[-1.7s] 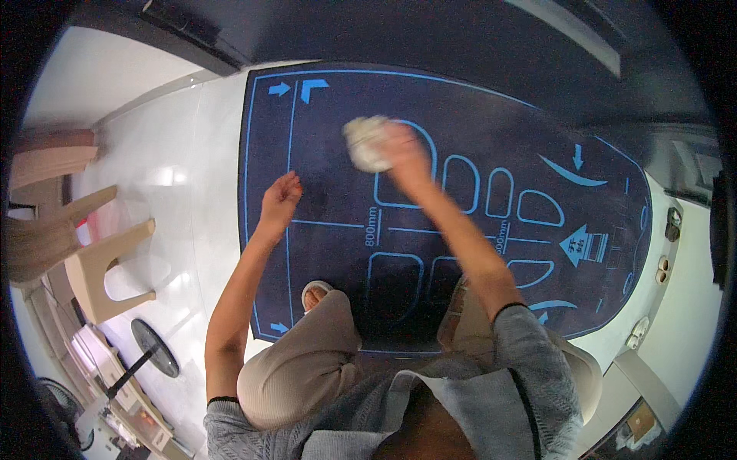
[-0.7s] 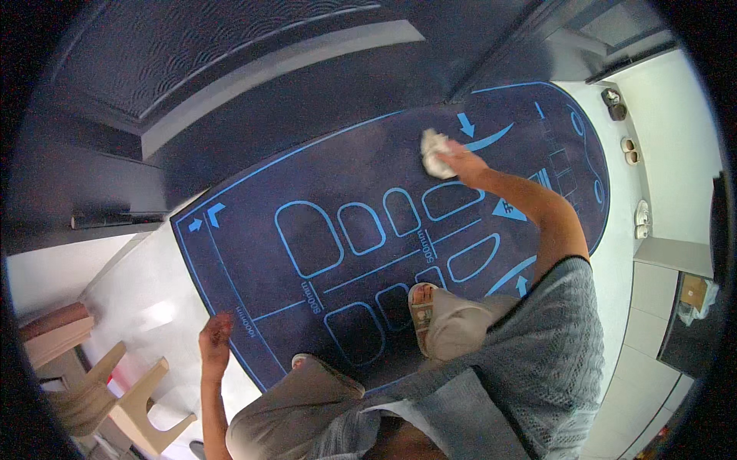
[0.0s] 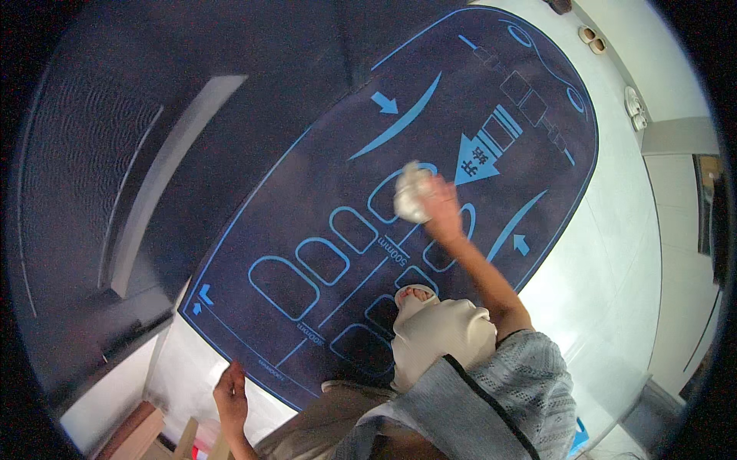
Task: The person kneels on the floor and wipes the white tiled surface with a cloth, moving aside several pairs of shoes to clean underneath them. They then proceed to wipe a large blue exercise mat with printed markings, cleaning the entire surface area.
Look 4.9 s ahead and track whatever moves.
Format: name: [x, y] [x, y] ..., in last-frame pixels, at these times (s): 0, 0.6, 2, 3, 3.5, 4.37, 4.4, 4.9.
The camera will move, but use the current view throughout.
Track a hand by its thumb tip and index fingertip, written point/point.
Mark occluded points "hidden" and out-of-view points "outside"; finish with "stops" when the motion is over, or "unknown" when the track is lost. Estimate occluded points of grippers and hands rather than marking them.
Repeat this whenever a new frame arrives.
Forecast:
crumpled white cloth: [412, 193] [368, 132] [373, 132] [282, 166] [197, 265] [201, 198] [187, 210] [175, 161]
left hand: [239, 374]/[236, 363] [246, 391]/[245, 383] [259, 401]/[247, 383] [264, 433]/[242, 409] [265, 443]/[243, 420] [271, 428]/[250, 402] [271, 426]/[252, 398] [265, 427]/[245, 403]
right hand: [428, 209]/[418, 190] [384, 147]/[370, 132] [373, 144]/[367, 129] [284, 174]/[284, 158] [191, 261]/[192, 264] [200, 195]/[205, 180] [188, 208]/[187, 191] [179, 167]/[168, 159]

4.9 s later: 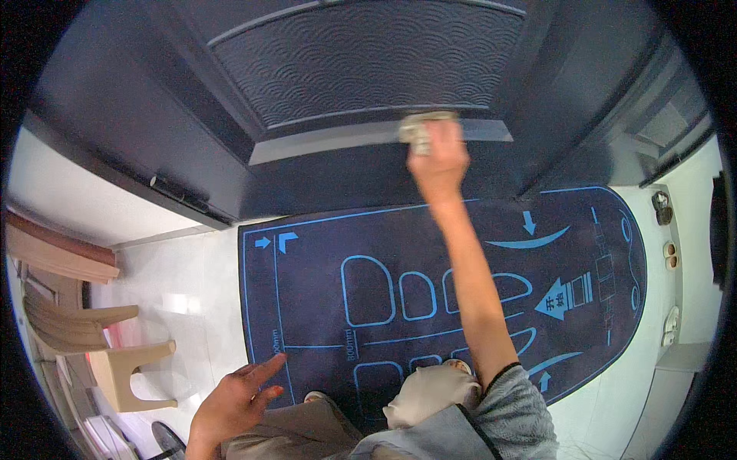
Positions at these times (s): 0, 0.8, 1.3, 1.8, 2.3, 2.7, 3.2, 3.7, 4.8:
crumpled white cloth: [421, 130] [502, 124] [295, 142] [401, 152] [494, 27] hidden hidden [491, 150] [524, 186]
left hand: [282, 394]/[284, 357] [298, 402]/[300, 364] [310, 407]/[311, 365] [308, 402]/[311, 361] [317, 360]/[323, 326] [317, 335]/[322, 306] [298, 312]/[298, 290] [283, 318]/[288, 295] [276, 315]/[274, 298]
right hand: [418, 136]/[421, 124] [498, 131]/[501, 120] [303, 154]/[295, 148] [409, 162]/[401, 155] [497, 42]/[504, 16] unknown

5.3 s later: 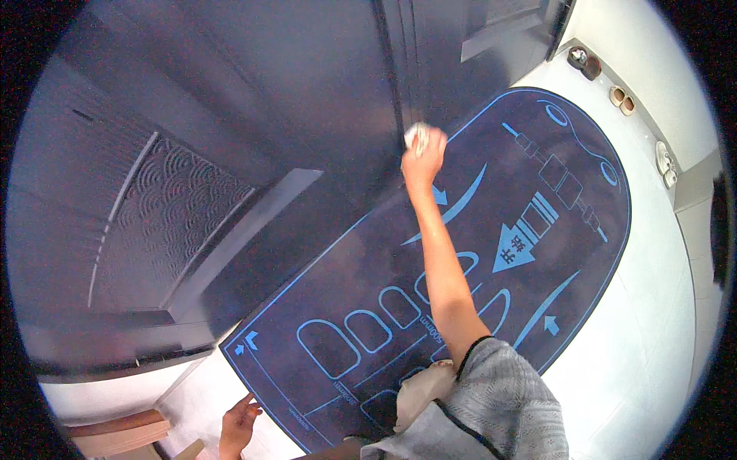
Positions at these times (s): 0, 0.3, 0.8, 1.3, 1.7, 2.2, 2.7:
crumpled white cloth: [417, 138] [397, 174] [393, 191] [377, 206] [364, 191] [391, 198] [285, 155]
left hand: [258, 408]/[253, 394] [261, 405]/[256, 393] [261, 414]/[256, 398] [263, 426]/[257, 409] [259, 417]/[253, 399] [265, 417]/[258, 398] [294, 421]/[287, 402]
right hand: [415, 136]/[424, 128] [396, 171]/[406, 169] [394, 189]/[404, 183] [377, 202]/[385, 194] [350, 197]/[359, 187] [388, 192]/[399, 188] [277, 146]/[282, 125]

